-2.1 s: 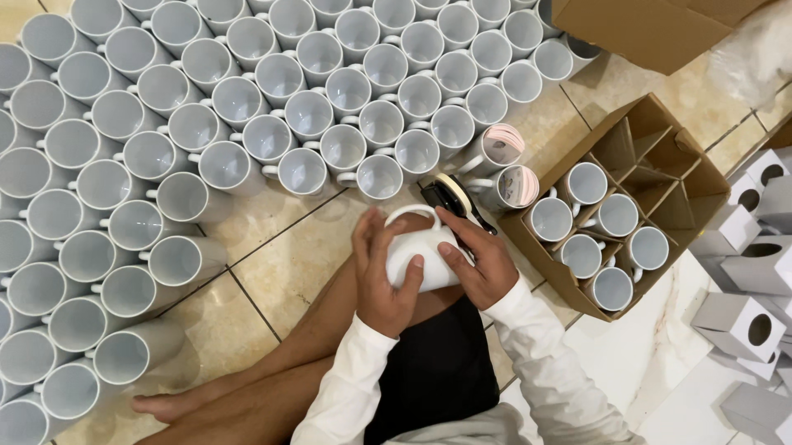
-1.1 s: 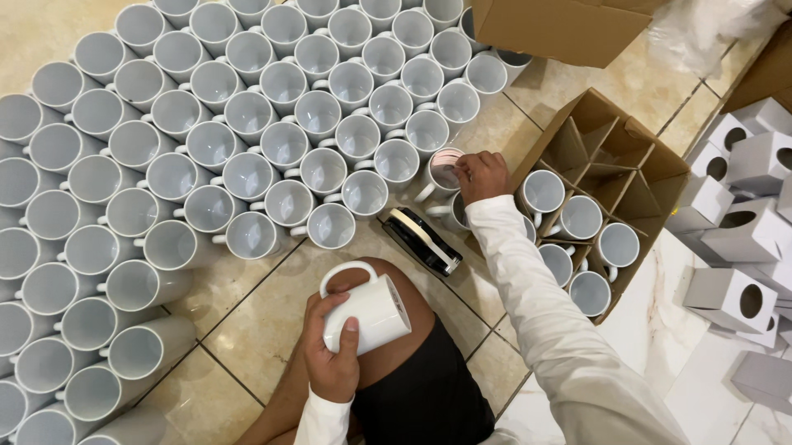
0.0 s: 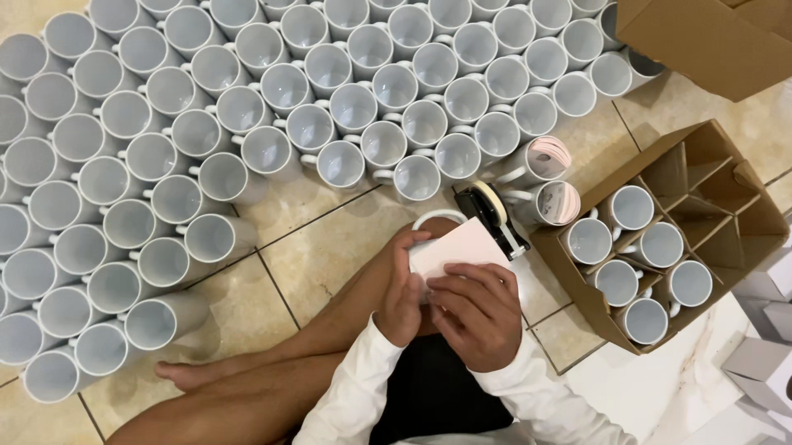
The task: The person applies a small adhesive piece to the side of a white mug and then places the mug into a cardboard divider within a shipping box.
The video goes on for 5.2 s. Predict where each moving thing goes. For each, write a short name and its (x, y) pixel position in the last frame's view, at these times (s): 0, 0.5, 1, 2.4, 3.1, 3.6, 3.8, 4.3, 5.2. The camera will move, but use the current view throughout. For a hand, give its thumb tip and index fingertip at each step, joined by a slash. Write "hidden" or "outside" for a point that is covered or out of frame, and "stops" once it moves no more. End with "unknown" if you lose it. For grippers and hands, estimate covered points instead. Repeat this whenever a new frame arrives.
white ceramic mug: (453, 257) (449, 265) (448, 271) (450, 272) (449, 272) (445, 273) (447, 272) (444, 272) (457, 280)
pale pink transfer paper: (458, 253) (454, 265) (449, 274) (454, 278) (449, 277) (445, 280) (447, 279) (444, 279) (458, 287)
left hand: (410, 278)/(426, 236) (429, 269)/(423, 224) (437, 300)/(417, 241) (442, 308)/(431, 254) (442, 306)/(430, 256) (439, 306)/(423, 258) (445, 308)/(428, 257) (441, 308)/(423, 260) (451, 312)/(436, 268)
right hand: (430, 294)/(430, 297) (460, 279)/(459, 253) (450, 305)/(464, 263) (466, 304)/(470, 255) (498, 277)/(502, 236) (511, 243)/(515, 235) (508, 243)/(510, 239) (520, 248)/(521, 250) (521, 255)/(526, 244)

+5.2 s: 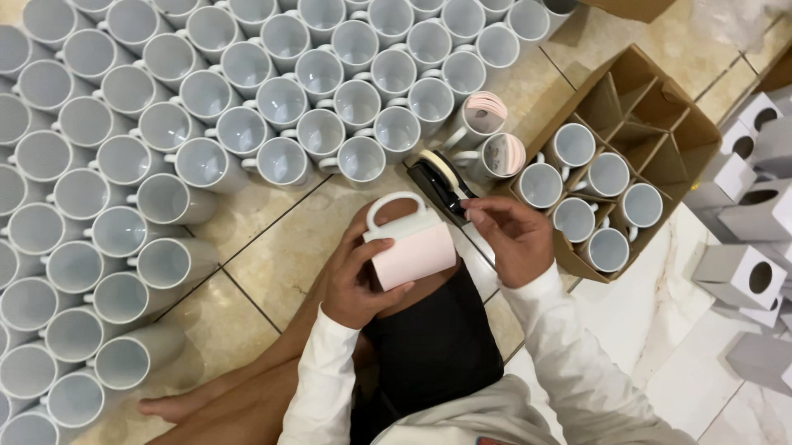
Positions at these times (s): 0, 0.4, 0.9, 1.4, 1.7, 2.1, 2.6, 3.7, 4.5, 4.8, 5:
white ceramic mug: (411, 248) (409, 250) (414, 249) (405, 249) (405, 249) (407, 249) (405, 252) (403, 245) (401, 239) (398, 240) (395, 237)
pale pink transfer paper: (413, 256) (411, 261) (418, 260) (410, 256) (409, 256) (409, 257) (409, 259) (407, 250) (404, 243) (400, 242) (397, 239)
small piece of tape: (467, 211) (412, 233) (410, 235) (405, 236) (403, 233) (403, 235) (403, 238) (398, 230) (395, 219) (390, 220) (388, 219)
small piece of tape: hidden hidden hidden hidden hidden hidden (481, 214) (426, 267) (420, 267) hidden hidden
left hand: (412, 281)/(388, 241) (412, 285)/(391, 245) (417, 286)/(402, 251) (407, 282)/(385, 244) (406, 281)/(383, 243) (412, 285)/(384, 246) (413, 286)/(385, 246) (407, 280)/(377, 236) (401, 278)/(369, 230) (398, 277)/(367, 231) (396, 274)/(365, 231)
right hand: (469, 212)/(472, 200) (415, 240)/(415, 234) (417, 232)/(432, 215) (413, 281)/(417, 203) (483, 207)/(486, 196) (471, 207)/(474, 205) (481, 220)/(491, 206) (422, 271)/(463, 270) (419, 269)/(450, 258) (414, 259)/(438, 236) (413, 261)/(431, 243)

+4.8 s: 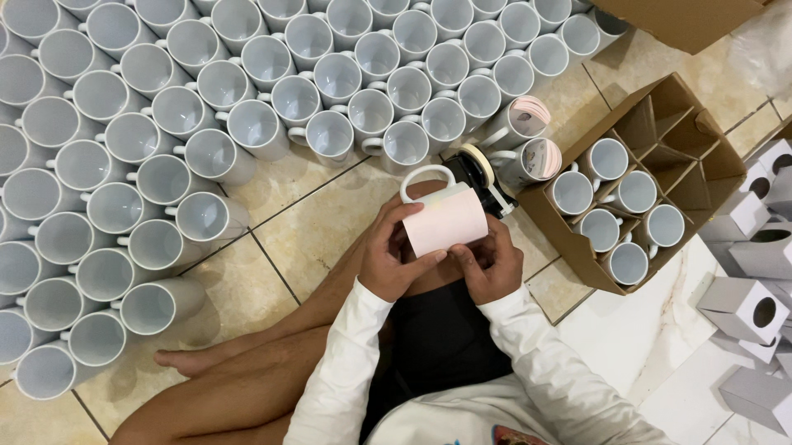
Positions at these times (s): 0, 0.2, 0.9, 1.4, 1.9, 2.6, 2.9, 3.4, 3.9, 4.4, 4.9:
white ceramic mug: (444, 220) (441, 217) (444, 222) (444, 220) (436, 211) (457, 242) (468, 240) (471, 244) (475, 244) (475, 242) (466, 240)
pale pink transfer paper: (445, 222) (443, 220) (445, 224) (445, 221) (436, 210) (453, 216) hidden hidden hidden hidden hidden
pale pink transfer paper: hidden hidden hidden hidden hidden hidden hidden (541, 160) (544, 160) (555, 154) (475, 236)
left hand: (443, 254)/(419, 206) (441, 251)/(416, 206) (445, 256)/(421, 207) (444, 251)/(410, 194) (418, 232)/(428, 232) (452, 232)/(434, 259) (475, 236)/(458, 218) (472, 245)/(460, 235) (475, 247)/(463, 237) (471, 243)/(462, 231) (415, 249)/(442, 211)
right hand: (454, 242)/(479, 223) (452, 244)/(471, 229) (462, 247)/(476, 233) (457, 249)/(475, 229) (452, 239)/(469, 211) (470, 245)/(496, 221) (485, 244)/(495, 215) (527, 175)/(544, 173) (545, 165)/(545, 171) (589, 157)/(595, 152) (451, 266)/(462, 249)

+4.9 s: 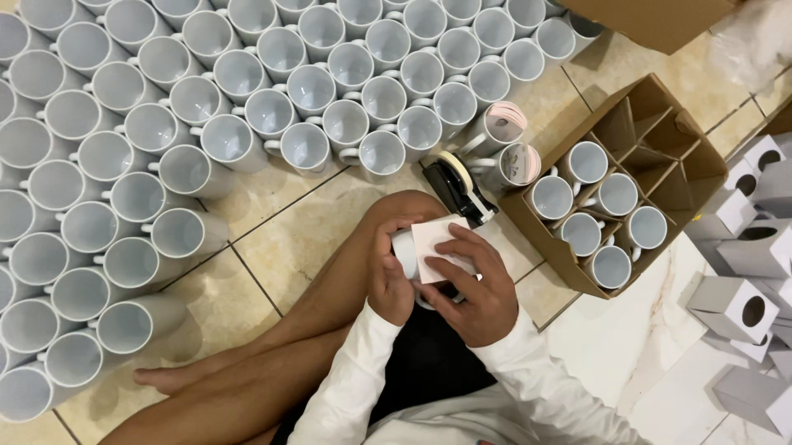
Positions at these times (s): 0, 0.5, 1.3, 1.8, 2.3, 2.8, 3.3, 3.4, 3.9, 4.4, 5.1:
pale pink transfer paper: (443, 247) (437, 249) (433, 251) (437, 256) (435, 256) (432, 260) (435, 260) (435, 261) (433, 262) (435, 265) (436, 271)
small piece of tape: hidden hidden hidden hidden hidden hidden hidden hidden (498, 220) (506, 212) (442, 237)
left hand: (379, 263)/(412, 222) (386, 244)/(399, 208) (435, 271)/(423, 237) (443, 291)/(420, 230) (440, 281)/(418, 234) (437, 281)/(416, 236) (440, 283)/(417, 238) (442, 283)/(419, 238) (440, 285)/(417, 240) (442, 286)/(420, 242) (445, 291)/(427, 248)
right hand: (419, 278)/(429, 260) (430, 269)/(432, 245) (444, 275)/(439, 233) (448, 279)/(451, 235) (448, 281)/(449, 235) (492, 207)/(497, 200) (481, 216)/(482, 213) (481, 215)/(482, 214) (493, 226)/(505, 217) (507, 216)/(516, 195) (439, 241)/(441, 234)

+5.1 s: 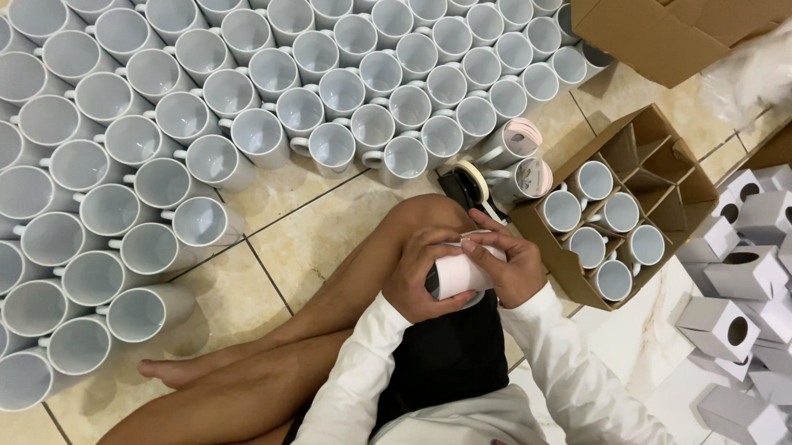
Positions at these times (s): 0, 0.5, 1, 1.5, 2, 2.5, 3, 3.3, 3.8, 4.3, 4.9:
white ceramic mug: (463, 266) (466, 267) (464, 266) (469, 262) (478, 257) (477, 255) (473, 254) (471, 253) (466, 262) (460, 260) (468, 265)
small piece of tape: hidden hidden hidden hidden hidden (502, 235) (517, 238) (489, 299) (467, 292) hidden hidden
left hand: (476, 291)/(462, 249) (475, 295)/(469, 261) (474, 294)/(467, 259) (475, 292)/(460, 253) (478, 289)/(460, 253) (474, 289)/(458, 253) (472, 286)/(452, 248) (471, 287)/(450, 242) (473, 313)/(452, 249) (472, 295)/(449, 246) (474, 296)/(416, 236)
right hand: (465, 245)/(466, 239) (462, 245)/(478, 223) (462, 246)/(485, 232) (511, 231)/(515, 220) (494, 225)/(493, 224) (508, 241)/(517, 231) (518, 238)/(540, 237) (491, 302)/(522, 301) (467, 289)/(502, 287) (463, 283)/(495, 284) (472, 312)/(499, 276)

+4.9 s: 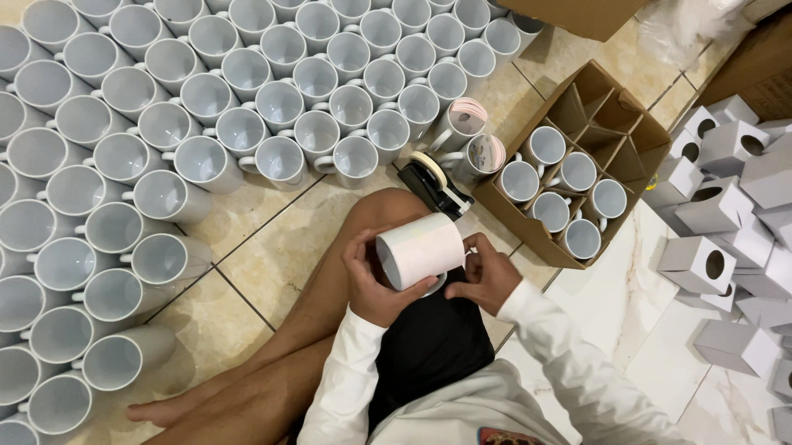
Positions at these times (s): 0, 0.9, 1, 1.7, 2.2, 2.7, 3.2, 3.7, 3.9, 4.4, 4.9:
white ceramic mug: (420, 251) (457, 331) (461, 328) (597, 129) (600, 105) (594, 107) (580, 117) (573, 120) stops
pale pink transfer paper: (427, 253) (470, 362) (472, 358) (574, 147) (579, 121) (574, 120) (560, 127) hidden hidden hidden hidden
left hand: (434, 280)/(367, 232) (437, 364)/(438, 266) (436, 357)/(446, 258) (587, 139)/(576, 113) (581, 120)/(578, 96) (568, 130)/(576, 110) (561, 156)/(569, 142) (549, 173)/(558, 163) (532, 204)/(533, 201) (494, 209)/(503, 206) (489, 201)/(492, 201)
right hand: (442, 296)/(464, 256) (482, 339)/(448, 325) (487, 331)/(464, 323) (592, 157)/(587, 145) (598, 134)/(586, 123) (586, 129)/(582, 121) (577, 142)/(567, 134) (573, 147)/(564, 136) (571, 201)/(569, 194) (585, 264)/(600, 256) (575, 261)/(598, 249)

